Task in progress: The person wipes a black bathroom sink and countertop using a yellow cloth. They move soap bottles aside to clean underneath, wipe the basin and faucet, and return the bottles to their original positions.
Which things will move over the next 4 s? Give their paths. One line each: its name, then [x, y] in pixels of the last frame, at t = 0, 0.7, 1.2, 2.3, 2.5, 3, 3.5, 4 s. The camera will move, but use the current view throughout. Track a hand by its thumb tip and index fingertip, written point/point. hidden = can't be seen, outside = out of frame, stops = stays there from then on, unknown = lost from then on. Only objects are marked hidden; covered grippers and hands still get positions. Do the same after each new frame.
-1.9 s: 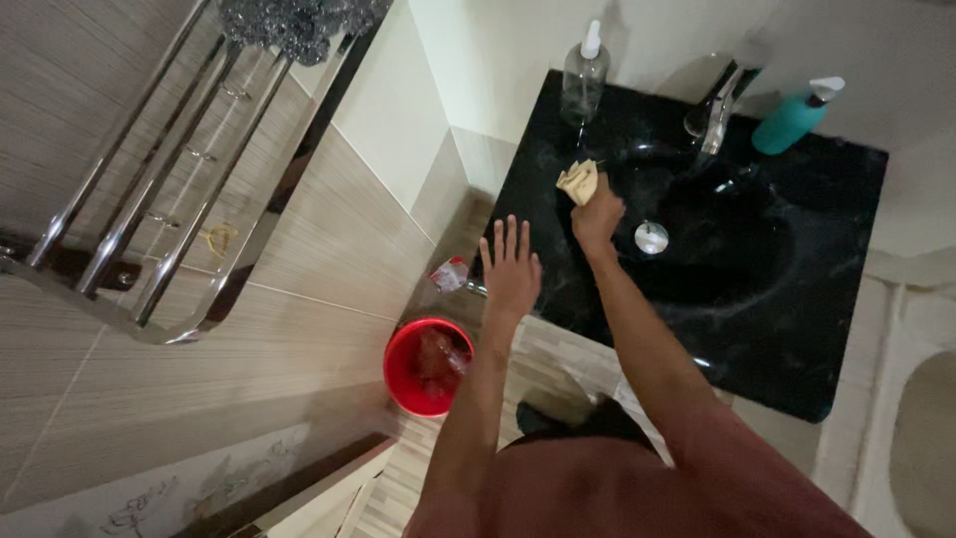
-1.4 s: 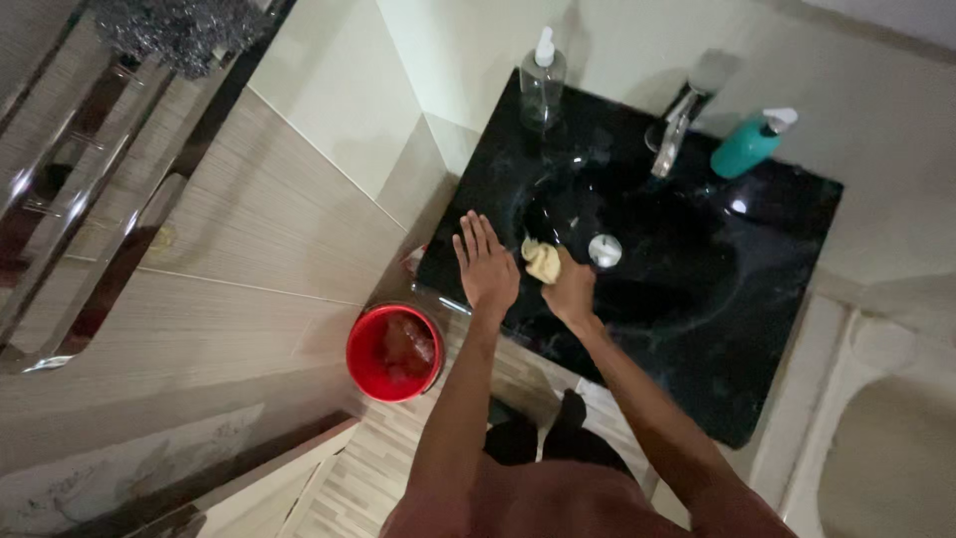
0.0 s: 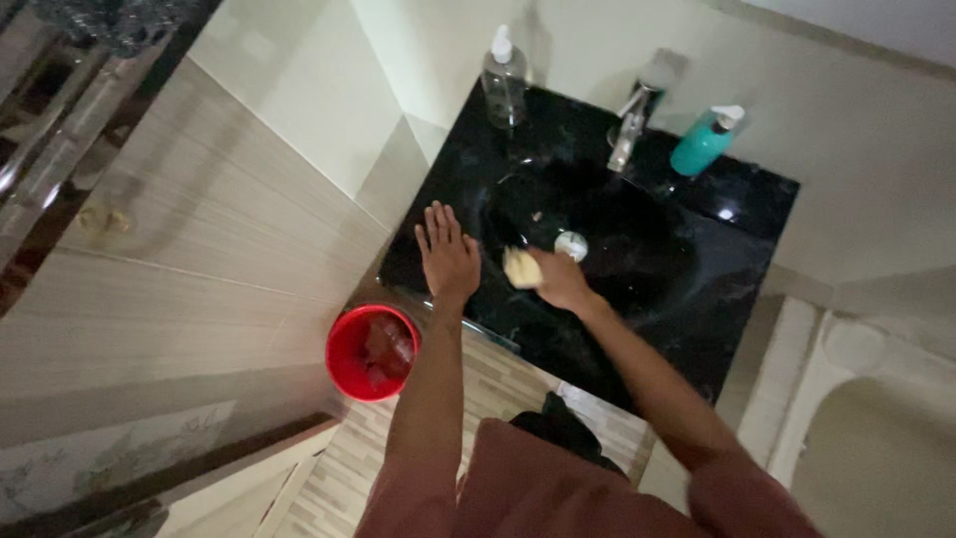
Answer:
pale yellow cloth: [523, 267] [620, 361] [581, 323] [647, 389] [659, 361] [724, 242] [700, 327] [692, 303]
left hand: [466, 237]/[444, 206] [509, 299]/[499, 272] [526, 312]/[529, 300] [564, 322]/[563, 293] [615, 323]/[610, 292] [679, 303]/[677, 268] [675, 306]/[677, 268] [656, 309]/[673, 275]
right hand: [540, 280]/[527, 254] [633, 373]/[628, 352] [578, 342]/[585, 319] [639, 404]/[666, 384] [652, 377]/[677, 351] [728, 258]/[741, 230] [697, 347]/[712, 318] [688, 317]/[697, 308]

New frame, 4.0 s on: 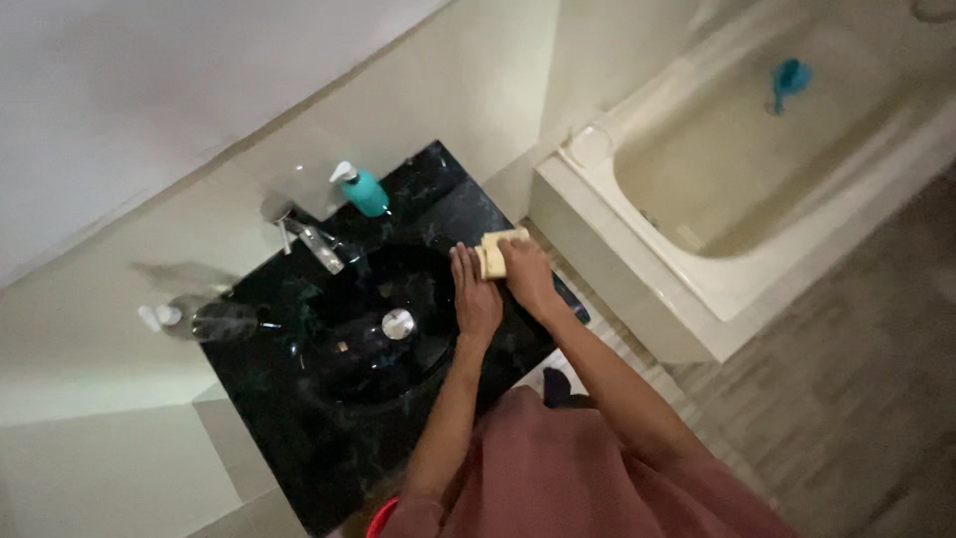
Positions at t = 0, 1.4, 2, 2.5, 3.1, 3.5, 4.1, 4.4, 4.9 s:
pale yellow cloth: [500, 251] [536, 289] [528, 278] [546, 308] [549, 298] [546, 287] [566, 292] [538, 257] [479, 173]
left hand: [490, 279]/[471, 251] [496, 276]/[485, 249] [501, 277]/[491, 251] [526, 327]/[515, 306] [539, 311]/[523, 284] [518, 303]/[506, 290] [520, 296]/[509, 287] [516, 289]/[504, 286] [511, 279]/[503, 278]
right hand: [509, 260]/[506, 251] [539, 301]/[537, 281] [530, 290]/[532, 267] [541, 315]/[545, 300] [554, 355]/[544, 303] [575, 306]/[543, 290] [577, 309]/[563, 296] [550, 275]/[534, 260] [494, 189]/[476, 176]

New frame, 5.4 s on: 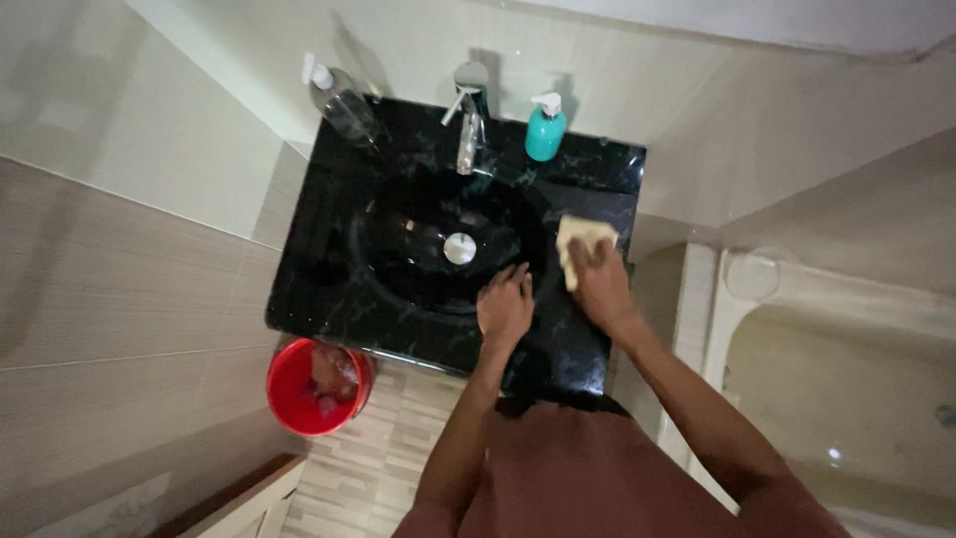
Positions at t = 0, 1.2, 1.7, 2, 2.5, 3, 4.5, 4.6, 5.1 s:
pale yellow cloth: [583, 245] [427, 222] [463, 264] [409, 207] [476, 237] [435, 215] [529, 219] [528, 208] [483, 270]
left hand: [527, 275]/[525, 264] [413, 256]/[374, 233] [402, 257]/[375, 237] [403, 249]/[374, 239] [403, 248]/[376, 238] [402, 248]/[375, 239] [437, 249]/[431, 248] [432, 246]/[429, 245] [411, 249]/[398, 240]
right hand: [582, 272]/[572, 242] [416, 226]/[422, 223] [443, 260]/[442, 255] [409, 216]/[407, 188] [492, 239]/[486, 230] [440, 228]/[425, 216] [539, 234]/[519, 223] [530, 224]/[513, 211] [482, 275]/[474, 258]

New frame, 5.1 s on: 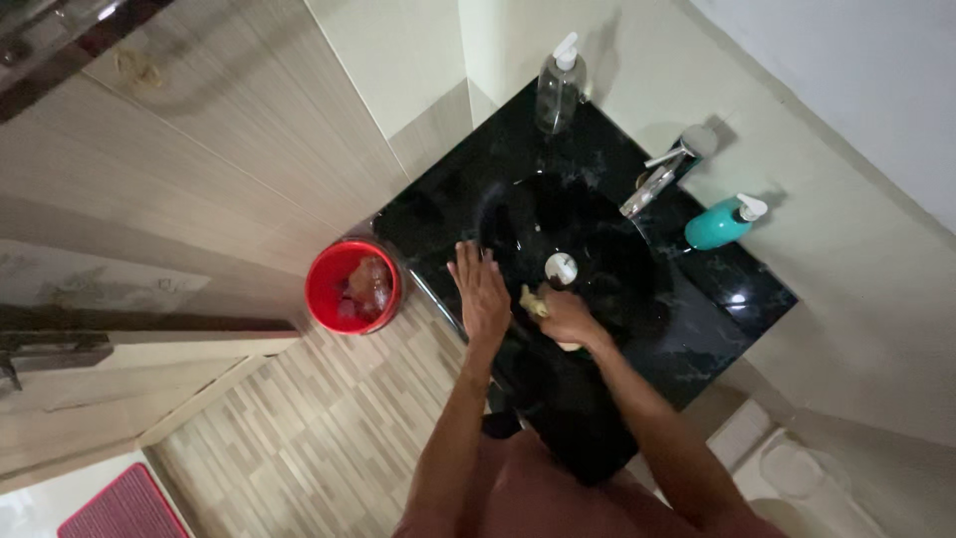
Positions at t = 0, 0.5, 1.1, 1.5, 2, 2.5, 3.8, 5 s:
pale yellow cloth: [544, 314] [496, 253] [501, 229] [526, 302] [532, 250] [521, 291] [560, 344] [532, 318]
left hand: [498, 266]/[490, 251] [470, 256]/[461, 235] [467, 250]/[462, 233] [479, 266]/[468, 242] [500, 287]/[464, 265] [485, 288]/[460, 267] [534, 332]/[529, 329] [466, 299]/[458, 279]
right hand: [541, 318]/[541, 298] [498, 271]/[498, 241] [499, 239]/[506, 228] [547, 324]/[533, 302] [523, 256]/[526, 241] [523, 308]/[517, 283] [576, 328]/[580, 303] [516, 331]/[506, 292]

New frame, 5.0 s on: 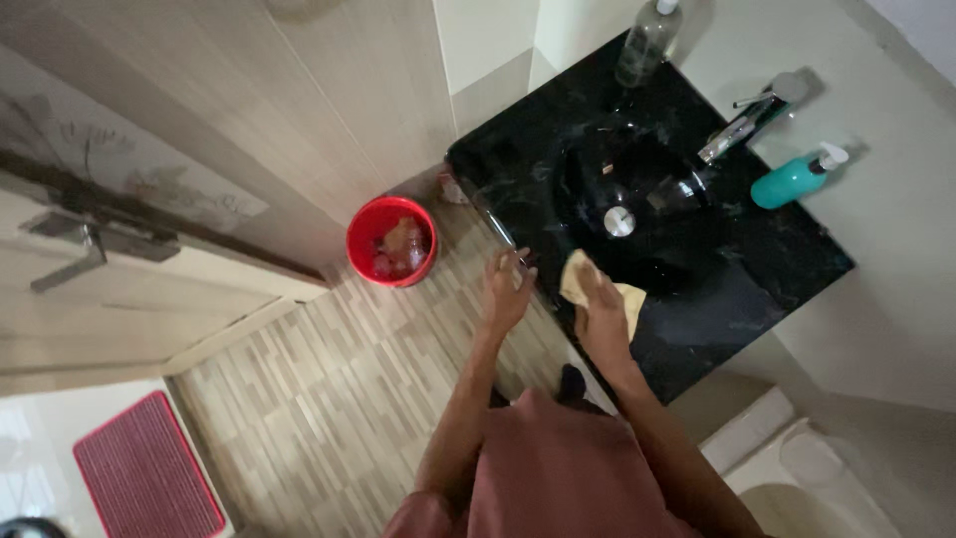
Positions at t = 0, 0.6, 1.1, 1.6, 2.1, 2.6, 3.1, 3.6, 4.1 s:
pale yellow cloth: [599, 293] [593, 275] [569, 222] [557, 214] [545, 178] [546, 214] [558, 246] [568, 257] [559, 165]
left hand: [534, 270]/[527, 250] [522, 228]/[521, 200] [517, 206]/[516, 180] [508, 202]/[499, 165] [497, 207]/[497, 177] [493, 211]/[477, 179] [514, 237]/[515, 203] [528, 209]/[532, 178] [511, 163]/[510, 129]
right hand: [581, 305]/[577, 266] [581, 284]/[572, 255] [556, 228]/[550, 197] [539, 209]/[536, 192] [520, 174]/[517, 164] [522, 217]/[520, 196] [544, 249]/[533, 228] [554, 260]/[549, 232] [553, 185]/[556, 141]

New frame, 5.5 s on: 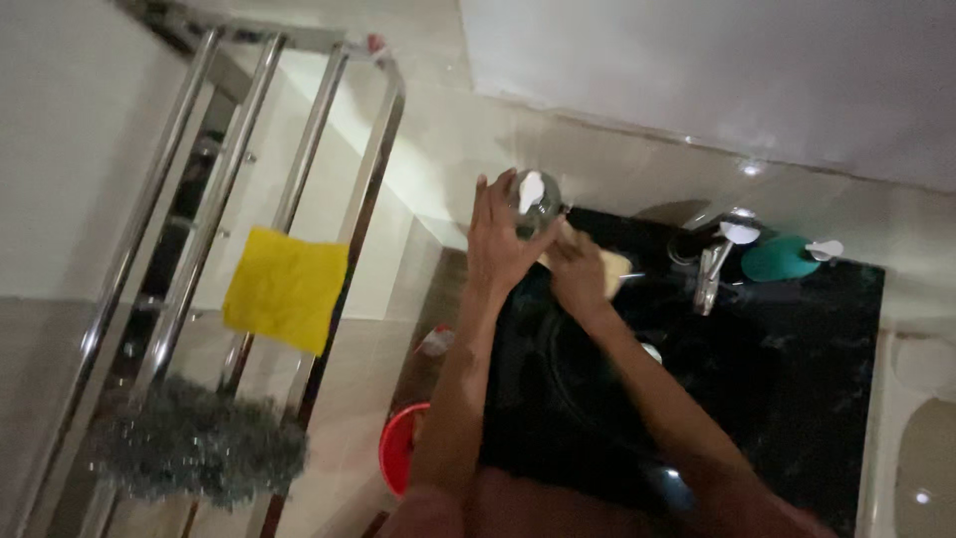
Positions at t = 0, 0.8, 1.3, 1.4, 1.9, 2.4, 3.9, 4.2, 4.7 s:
pale yellow cloth: [596, 265] [624, 285] [618, 312] [644, 306] [616, 405] [729, 474] [721, 380] [695, 353] [693, 329]
clear pump bottle: [533, 205] [542, 233] [557, 248] [566, 251] [582, 257] [560, 254] stops
teal pump bottle: [781, 259] [781, 259] [781, 259] [781, 259] [781, 259] [781, 259] [833, 369] [896, 403] [897, 406]
left hand: [559, 217]/[511, 171] [567, 246]/[515, 192] [592, 267]/[543, 216] [604, 275]/[557, 222] [631, 296]/[592, 241] [668, 403]/[631, 361] [732, 387]/[742, 354] [731, 358]/[731, 326] [718, 321]/[700, 300]
right hand: [558, 264]/[549, 240] [592, 266]/[602, 237] [594, 317]/[586, 290] [623, 310]/[622, 275] [596, 415]/[580, 382] [746, 460]/[726, 447] [839, 380]/[864, 353] [906, 417]/[928, 387] [899, 418]/[926, 388]

